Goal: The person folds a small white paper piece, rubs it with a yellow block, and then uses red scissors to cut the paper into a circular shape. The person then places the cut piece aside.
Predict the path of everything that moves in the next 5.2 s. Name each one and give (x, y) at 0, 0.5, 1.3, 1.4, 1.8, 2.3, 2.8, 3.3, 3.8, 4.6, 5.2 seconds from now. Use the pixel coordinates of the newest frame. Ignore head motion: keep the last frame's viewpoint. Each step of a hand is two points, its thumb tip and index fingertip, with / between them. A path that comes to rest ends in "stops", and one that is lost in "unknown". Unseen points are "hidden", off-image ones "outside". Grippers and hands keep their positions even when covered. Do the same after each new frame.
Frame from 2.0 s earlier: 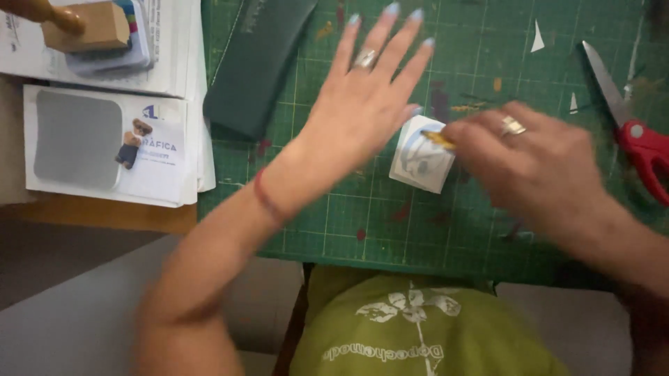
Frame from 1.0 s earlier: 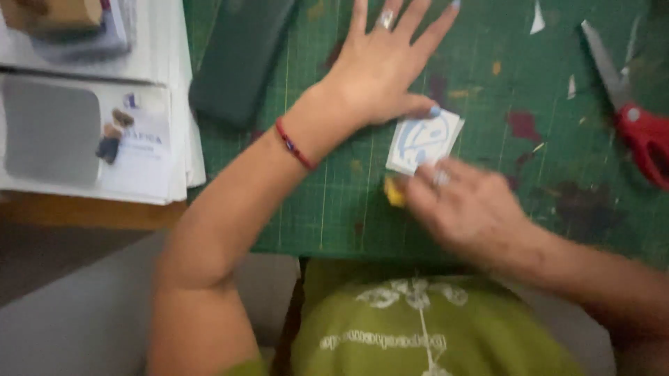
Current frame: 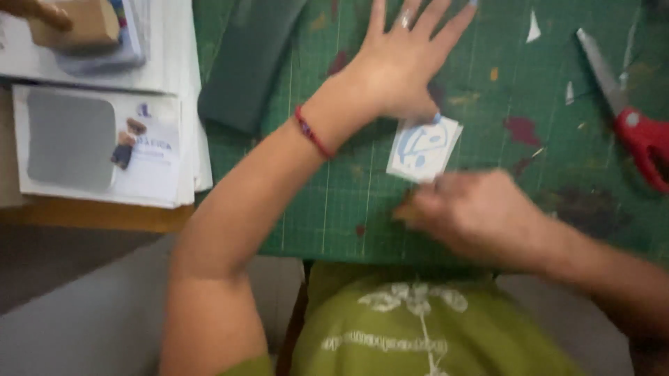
white paper with blue smiley design: (423, 148) (425, 150) (415, 135) (415, 149) (419, 146) (415, 151) (415, 151) (415, 151) (418, 153) (422, 158) (418, 153)
yellow squeegee block: (403, 213) (477, 85) (412, 150) (418, 141) (423, 156) (407, 140) (478, 74) (527, 47) stops
left hand: (433, 123)/(470, 8) (413, 174)/(411, 45) (413, 177)/(392, 67) (405, 180)/(395, 71) (392, 175)/(381, 60) (404, 89)/(404, 9) (396, 114)/(397, 47) (388, 167)/(389, 84) (392, 166)/(395, 88) (402, 150)/(396, 142) (401, 159)/(399, 96)
right hand: (410, 212)/(419, 201) (470, 90)/(487, 84) (410, 156)/(443, 145) (412, 147)/(452, 135) (421, 165)/(454, 145) (430, 158)/(431, 150) (476, 96)/(495, 61) (440, 134)/(413, 100) (438, 112)/(411, 113) (418, 121)/(420, 118) (433, 143)/(430, 128)

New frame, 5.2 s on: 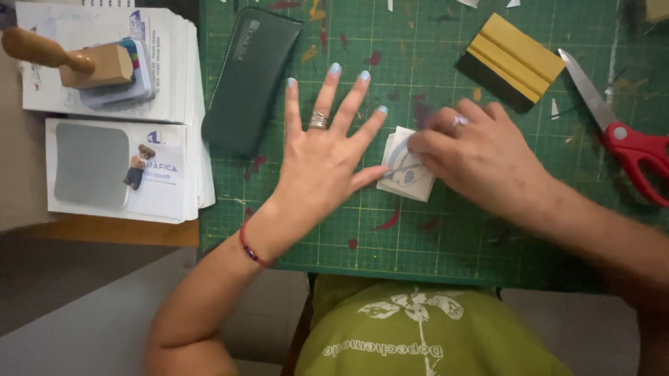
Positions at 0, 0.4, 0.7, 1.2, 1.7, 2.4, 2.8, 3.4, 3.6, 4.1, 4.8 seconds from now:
white paper with blue smiley design: (408, 167) (406, 166) (411, 165) (411, 165) (410, 171) (415, 178) (412, 179) (461, 14) (449, 17) (451, 13) outside
red-handled scissors: (618, 133) (618, 133) (618, 133) (618, 133) (618, 133) (618, 133) (618, 133) (604, 137) (604, 141) (615, 161) (553, 84)
left hand: (390, 173)/(385, 114) (381, 143)/(380, 129) (388, 129)/(388, 129) (374, 122)/(389, 135) (404, 141)/(405, 136) (423, 145)/(413, 141) (365, 160)/(382, 168) (428, 31)/(434, 27) (427, 37)/(430, 22) (424, 30)/(436, 11) (411, 8)/outside
right hand: (421, 157)/(418, 143) (424, 157)/(408, 121) (432, 152)/(426, 110) (445, 142)/(433, 108) (422, 151)/(427, 141) (437, 160)/(442, 156) (458, 163)/(474, 150) (636, 170)/(668, 132) (628, 172)/(655, 136) (632, 203)/(653, 162) (548, 139)/(517, 99)

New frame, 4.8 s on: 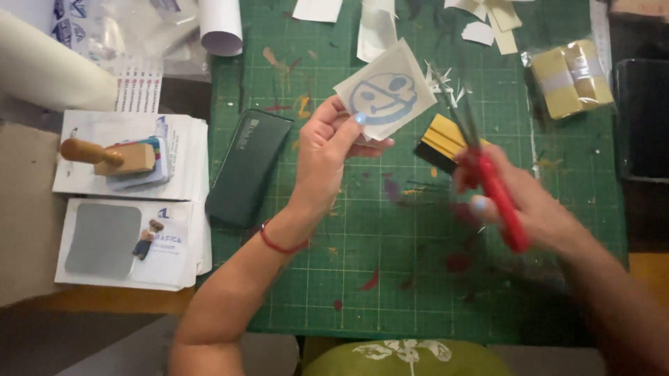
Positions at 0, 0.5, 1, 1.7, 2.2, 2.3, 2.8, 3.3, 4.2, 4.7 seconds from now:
white paper with blue smiley design: (385, 92) (395, 103) (394, 103) (396, 105) (396, 108) (396, 107) (386, 107) (413, 137) (380, 140) (382, 148)
red-handled scissors: (479, 162) (449, 146) (451, 148) (456, 146) (456, 145) (456, 145) (454, 150) (460, 144) (453, 165) (447, 167)
left hand: (364, 116)/(370, 100) (373, 126)/(381, 105) (372, 125)/(380, 106) (375, 130)/(383, 111) (376, 129)/(384, 109) (374, 127)/(382, 107) (365, 125)/(377, 111) (392, 150)/(406, 133) (354, 137)/(364, 145) (361, 136)/(367, 149)
right hand: (478, 204)/(457, 171) (442, 189)/(430, 157) (446, 191)/(432, 157) (447, 187)/(441, 166) (443, 180)/(448, 178) (443, 180)/(449, 178) (439, 186)/(440, 176) (446, 180)/(440, 174) (459, 207)/(441, 184) (452, 211)/(438, 186)

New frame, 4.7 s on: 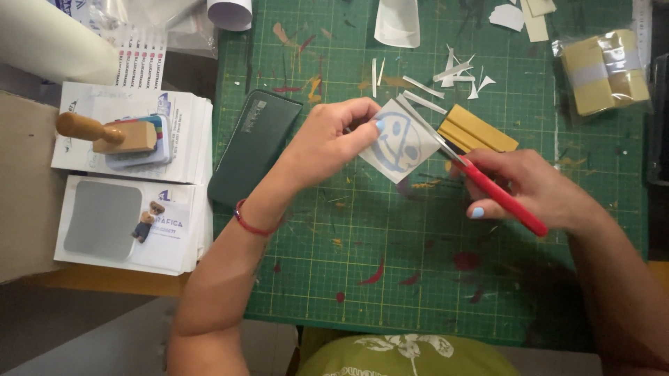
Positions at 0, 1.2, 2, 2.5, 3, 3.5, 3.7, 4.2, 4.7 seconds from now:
white paper with blue smiley design: (398, 141) (397, 146) (451, 145) (412, 103) (393, 93) (405, 105) (402, 105) (403, 110) (401, 111)
red-handled scissors: (465, 164) (471, 162) (522, 134) (499, 131) (446, 165) (451, 160) (446, 167) stops
left hand: (376, 126)/(382, 141) (376, 129)/(377, 145) (422, 151)/(418, 144) (407, 139)/(410, 162) (401, 123)/(414, 150) (430, 134)/(431, 164) (431, 132)/(429, 160) (439, 135)/(434, 152) (432, 143)/(432, 154)
right hand: (468, 212)/(453, 184) (467, 198)/(473, 189) (473, 166)/(485, 137) (466, 162)/(457, 145) (433, 204)/(415, 171) (434, 203)/(422, 172) (432, 206)/(417, 175) (429, 203)/(417, 178) (430, 200)/(427, 185)

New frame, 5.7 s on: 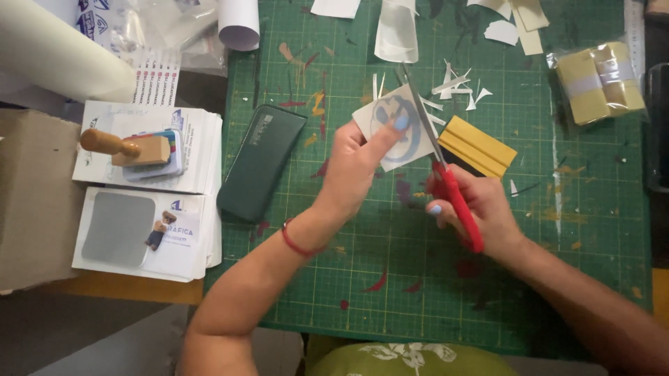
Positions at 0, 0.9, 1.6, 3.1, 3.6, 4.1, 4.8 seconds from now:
white paper with blue smiley design: (395, 127) (399, 144) (397, 136) outside hidden hidden hidden
red-handled scissors: (444, 172) (444, 172) (477, 150) (391, 203) (401, 204) (417, 203) (440, 216)
left hand: (410, 123)/(416, 130) (408, 142)/(416, 137) (393, 135)/(405, 136) outside unknown
right hand: (427, 209)/(429, 202) (430, 207)/(430, 202) (466, 177)/(460, 183) (403, 246)/(369, 215) (414, 248)/(380, 222) (434, 244)/(410, 215) (447, 245)/(454, 198)

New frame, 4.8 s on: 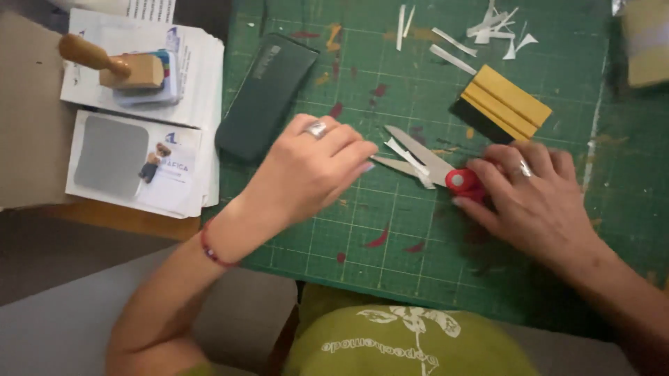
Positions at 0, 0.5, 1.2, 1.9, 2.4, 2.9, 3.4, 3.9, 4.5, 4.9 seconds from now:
yellow squeegee block: (502, 107) (502, 107) (511, 107) (519, 104) stops
red-handled scissors: (457, 180) (495, 181) (647, 116) outside outside stops
white paper trimmings: (411, 163) (438, 169) (451, 154) (451, 154) (453, 161) hidden hidden hidden hidden hidden
bunch of white paper scraps: (492, 23) (492, 23) (492, 23) (492, 23) (492, 23) (492, 23) (504, 56) (510, 56) (518, 56) (498, 46)
left hand: (371, 160)/(366, 155) (426, 136)/(412, 156) (451, 178)/(472, 122) (465, 15)/outside (448, 180)/(464, 135) (463, 75)/(462, 85) (503, 50)/(509, 49) (490, 34)/(502, 17) (521, 52)/(511, 47) (493, 36)/(485, 34)
right hand: (458, 212)/(474, 163) (461, 208)/(482, 182) (558, 155)/(597, 127) (601, 167)/(631, 146) (568, 172)/(579, 138) (544, 166)/(545, 154) (545, 172)/(541, 149) (544, 175)/(541, 148) (526, 175)/(536, 131) (492, 184)/(504, 129)

